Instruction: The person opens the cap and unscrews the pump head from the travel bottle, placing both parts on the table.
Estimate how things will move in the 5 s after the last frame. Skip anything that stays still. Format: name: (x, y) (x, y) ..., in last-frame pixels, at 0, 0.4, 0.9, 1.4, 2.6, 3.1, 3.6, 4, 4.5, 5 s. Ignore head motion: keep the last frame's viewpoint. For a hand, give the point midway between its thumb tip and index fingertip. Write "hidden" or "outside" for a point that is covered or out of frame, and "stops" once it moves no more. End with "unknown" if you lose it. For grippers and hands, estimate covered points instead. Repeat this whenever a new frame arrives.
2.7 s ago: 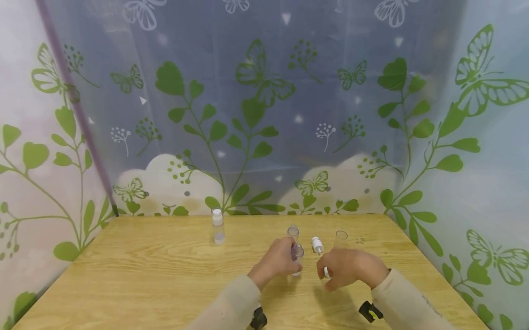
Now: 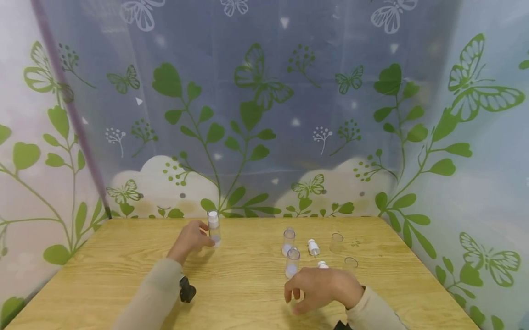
clear travel bottle body: (215, 236) (216, 236) (214, 238) (214, 258) (229, 297) (234, 305) (243, 312) (246, 312) (246, 310) (238, 310)
clear plastic cap: (213, 216) (213, 216) (213, 217) (220, 234) (245, 278) (254, 286) (270, 298) (273, 298) (272, 296) (276, 293)
white pump head: (213, 222) (213, 221) (213, 222) (218, 240) (240, 283) (248, 291) (262, 303) (265, 303) (264, 300) (257, 301)
left hand: (214, 234) (218, 235) (220, 236) (216, 255) (229, 297) (232, 305) (243, 315) (248, 314) (251, 308) (241, 310)
right hand: (289, 300) (290, 302) (291, 302) (292, 301) (282, 292) (274, 286) (267, 293) (264, 297) (263, 294) (273, 288)

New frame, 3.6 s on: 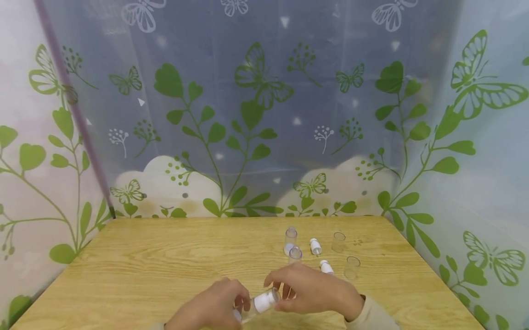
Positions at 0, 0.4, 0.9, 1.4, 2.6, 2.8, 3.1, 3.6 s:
right hand: (268, 292) (265, 296) (264, 293) (274, 287) (304, 287) (311, 285) (324, 286) (341, 284)

